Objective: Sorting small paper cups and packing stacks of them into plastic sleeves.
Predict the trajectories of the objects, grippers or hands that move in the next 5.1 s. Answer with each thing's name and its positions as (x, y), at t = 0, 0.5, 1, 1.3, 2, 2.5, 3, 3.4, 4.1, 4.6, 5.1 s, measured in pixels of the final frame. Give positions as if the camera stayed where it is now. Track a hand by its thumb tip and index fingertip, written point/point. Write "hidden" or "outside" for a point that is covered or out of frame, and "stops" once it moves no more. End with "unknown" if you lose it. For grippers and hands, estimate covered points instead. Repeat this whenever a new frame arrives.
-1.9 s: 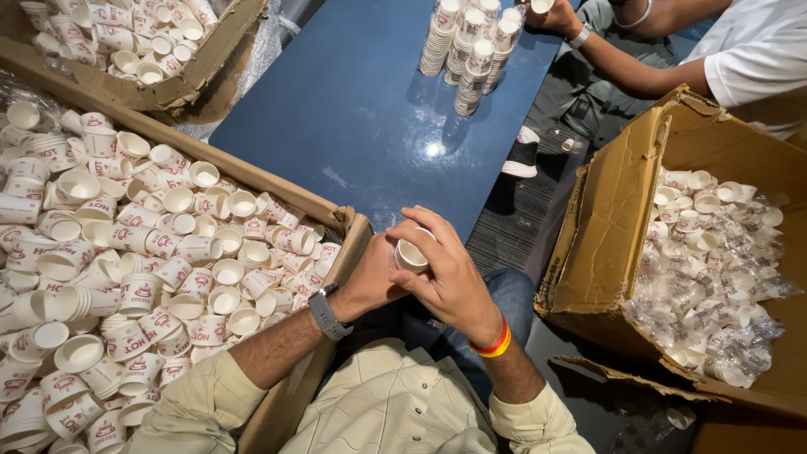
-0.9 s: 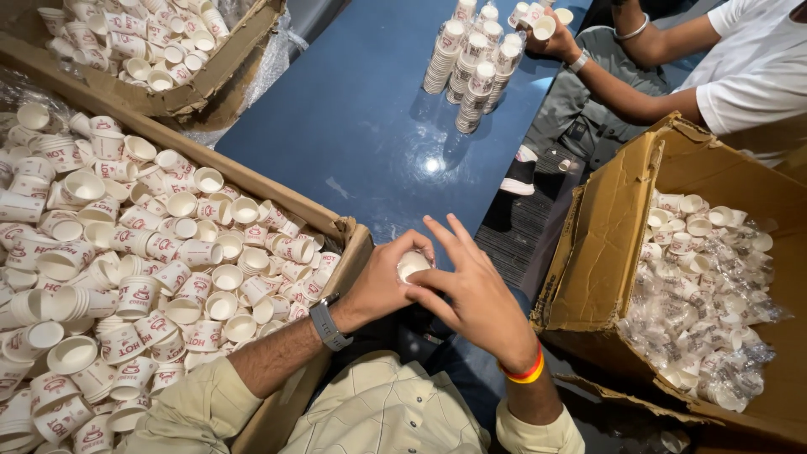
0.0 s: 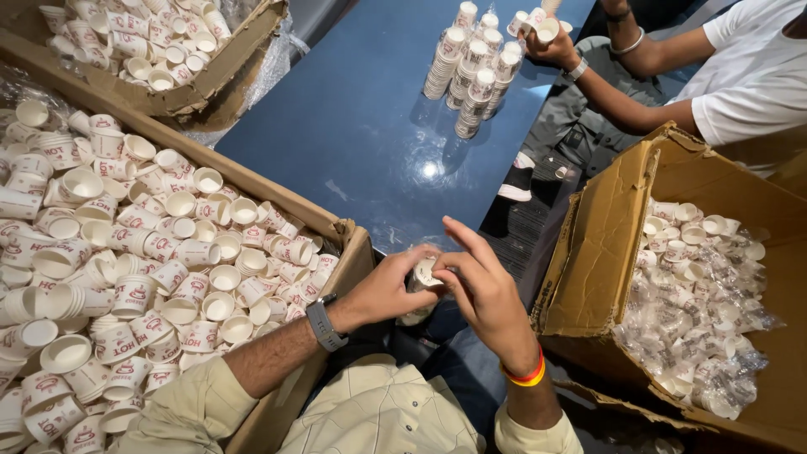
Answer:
stack of paper cups in plastic sleeve: (422, 284) (401, 312) (396, 304) (395, 286) (440, 87) (436, 95) stops
growing stack of paper cups: hidden hidden hidden hidden (208, 244) (212, 243) (297, 244) (427, 261) (411, 221) (422, 249) (424, 237)
left hand: (440, 290)/(444, 261) (405, 253)/(430, 248) (378, 215)/(405, 236) (366, 211)/(391, 227) (213, 269)/(191, 238) (216, 261)/(201, 238) (317, 257)/(303, 236) (427, 284)/(442, 240) (405, 213)/(416, 199) (412, 244)/(423, 227) (253, 212)/(232, 188)
right hand: (437, 272)/(441, 261) (416, 284)/(417, 260) (417, 324)/(391, 289) (409, 303)/(381, 287) (422, 104)/(446, 100) (421, 134)/(439, 133) (407, 241)/(406, 233) (433, 264)/(415, 252) (415, 243)/(427, 231) (406, 279)/(419, 250) (411, 246)/(423, 241)

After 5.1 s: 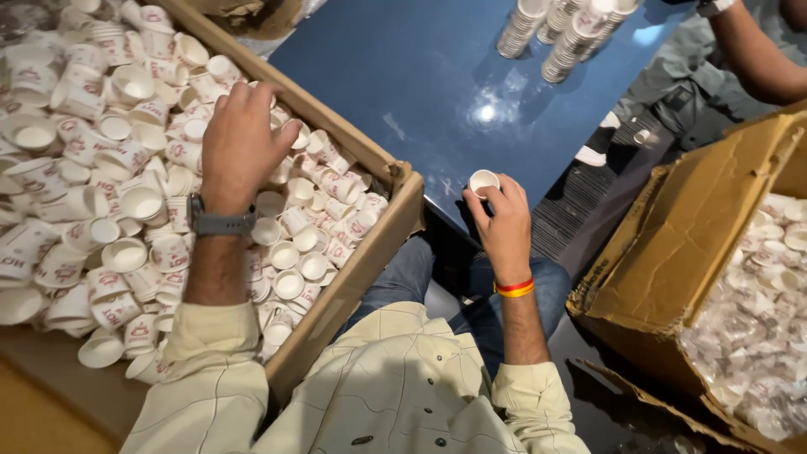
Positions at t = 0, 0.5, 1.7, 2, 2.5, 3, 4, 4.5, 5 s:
few nested paper cups: hidden hidden (467, 217) (488, 146) (492, 161) hidden hidden hidden hidden
white paper cup with red print: hidden hidden hidden hidden hidden hidden (398, 214) (493, 175) hidden
left hand: (305, 125)/(287, 93) (312, 151)/(303, 114) (450, 230)/(465, 220) (486, 164)/(500, 130) (485, 186)/(502, 158) (429, 178)/(435, 151) (391, 228)/(390, 207) (261, 175)/(251, 142) (223, 150)/(235, 137)
right hand: (466, 193)/(481, 191) (479, 206)/(506, 190) (456, 237)/(474, 212) (531, 192)/(550, 193) (469, 194)/(508, 159) (466, 188)/(501, 161) (401, 255)/(419, 208) (476, 191)/(488, 180) (465, 198)/(493, 178)

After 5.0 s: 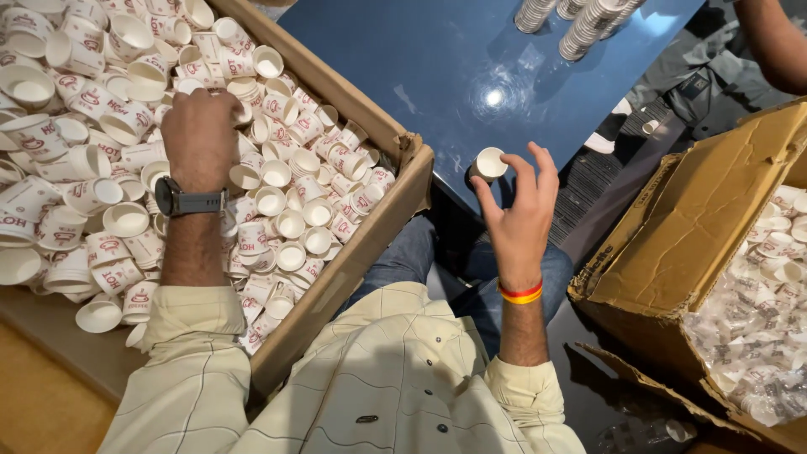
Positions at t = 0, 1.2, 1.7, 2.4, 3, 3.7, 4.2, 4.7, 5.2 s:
growing stack of paper cups: (489, 165) (489, 165) (489, 165) (489, 165) (499, 170) (494, 169) (496, 172) (513, 170) (513, 170)
few nested paper cups: (236, 111) (402, 188) (429, 199) (443, 167) (500, 162) hidden hidden hidden hidden
few nested paper cups: hidden hidden hidden hidden hidden hidden (156, 65) (336, 114) (488, 146)
left hand: (223, 125)/(236, 113) (391, 174)/(403, 161) (410, 192)/(423, 177) (429, 148)/(429, 136) (501, 145)/(502, 134) (214, 94)/(199, 68) (182, 83)/(150, 57) (370, 121)/(362, 95) (499, 161)/(486, 123)
right hand: (475, 180)/(505, 159) (504, 175)/(526, 158) (448, 224)/(495, 167) (487, 168)/(502, 164) (455, 189)/(508, 145) (463, 181)/(494, 152) (465, 182)/(493, 153) (479, 205)/(535, 173) (492, 229)/(490, 204)

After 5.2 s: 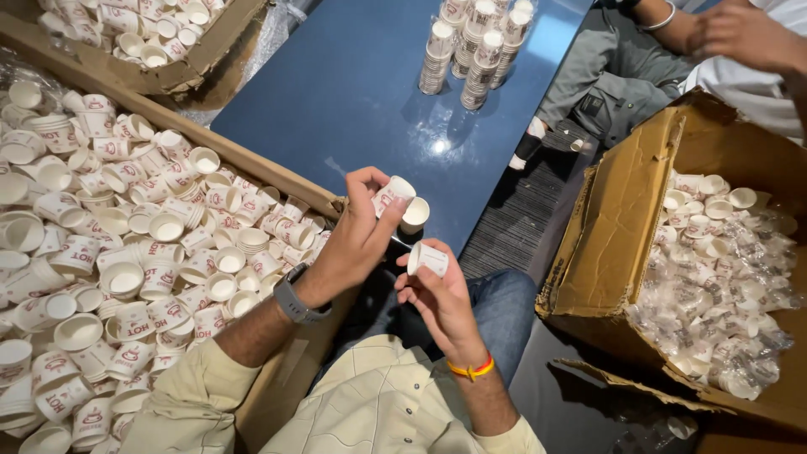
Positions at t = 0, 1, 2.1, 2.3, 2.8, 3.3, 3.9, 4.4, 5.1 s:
growing stack of paper cups: (412, 216) (412, 216) (389, 189) (381, 190) (413, 192) stops
few nested paper cups: (393, 197) (452, 203) hidden hidden hidden hidden hidden hidden hidden
few nested paper cups: hidden hidden hidden (148, 189) (140, 175) (322, 188) (369, 195) (350, 184) hidden
left hand: (405, 208)/(387, 178) (419, 232)/(414, 170) (196, 207)/(167, 189) (199, 210)/(170, 194) (154, 188)/(125, 184) (298, 197)/(304, 184) (367, 208)/(368, 167) (352, 204)/(341, 161) (103, 231)/(71, 203)
right hand: (423, 267)/(420, 244) (427, 213)/(437, 209) (392, 214)/(409, 205) (374, 215)/(393, 173) (404, 202)/(417, 151) (394, 213)/(424, 156) (394, 230)/(396, 183) (407, 200)/(421, 169) (429, 214)/(449, 190)

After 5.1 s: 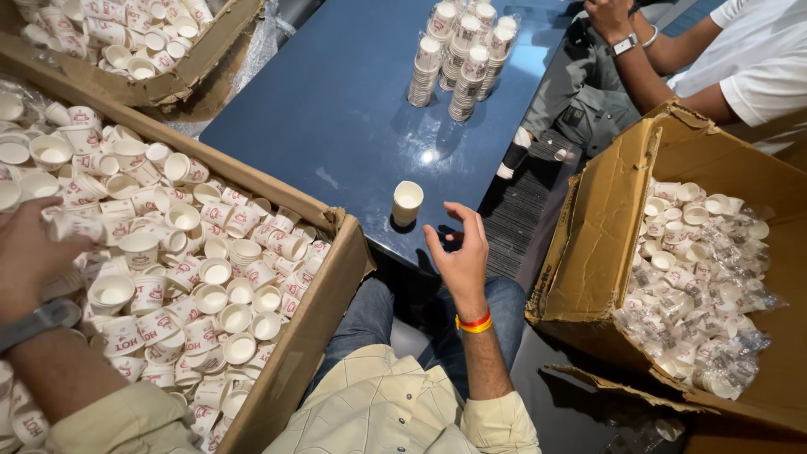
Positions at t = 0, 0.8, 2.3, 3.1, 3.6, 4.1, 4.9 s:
few nested paper cups: (76, 226) (70, 234) (476, 220) (414, 186) hidden hidden hidden
white paper cup with red print: hidden hidden hidden hidden hidden (267, 161) (404, 201)
left hand: (96, 248)/(64, 220) (66, 235)/(34, 224) (418, 203)/(414, 176) (228, 191)/(197, 160) (183, 203)/(142, 180) (275, 185)/(258, 174) (399, 234)/(403, 172)
right hand: (425, 227)/(444, 204) (417, 235)/(433, 209) (477, 223)/(473, 215) (391, 202)/(412, 193) (393, 221)/(434, 180) (437, 284)/(471, 257) (438, 307)/(465, 280)

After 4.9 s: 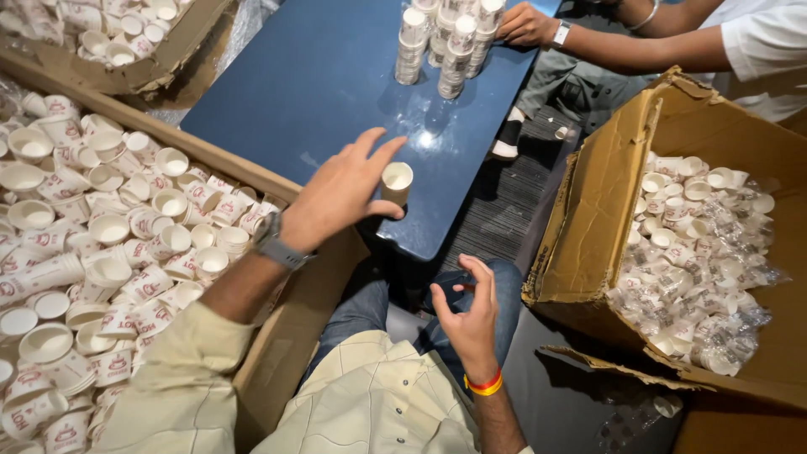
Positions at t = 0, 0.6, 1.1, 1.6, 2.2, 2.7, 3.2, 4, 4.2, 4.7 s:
handful of paper cups: hidden (192, 225) (214, 186) (374, 242) (372, 215) (363, 211) (369, 218) (373, 225) (371, 230) (390, 232)
left hand: (393, 212)/(395, 146) (202, 233)/(176, 216) (222, 206)/(206, 189) (390, 227)/(393, 209) (372, 207)/(391, 193) (360, 194)/(377, 187) (358, 190)/(387, 206) (364, 201)/(377, 200) (364, 201)/(379, 203) (379, 219)/(393, 208)
right hand: (435, 285)/(462, 257) (408, 285)/(427, 255) (392, 278)/(408, 241) (419, 228)/(431, 202) (413, 215)/(410, 207) (409, 178)/(418, 165) (384, 212)/(395, 169) (393, 192)/(408, 164) (359, 252)/(372, 203) (379, 244)/(379, 201)

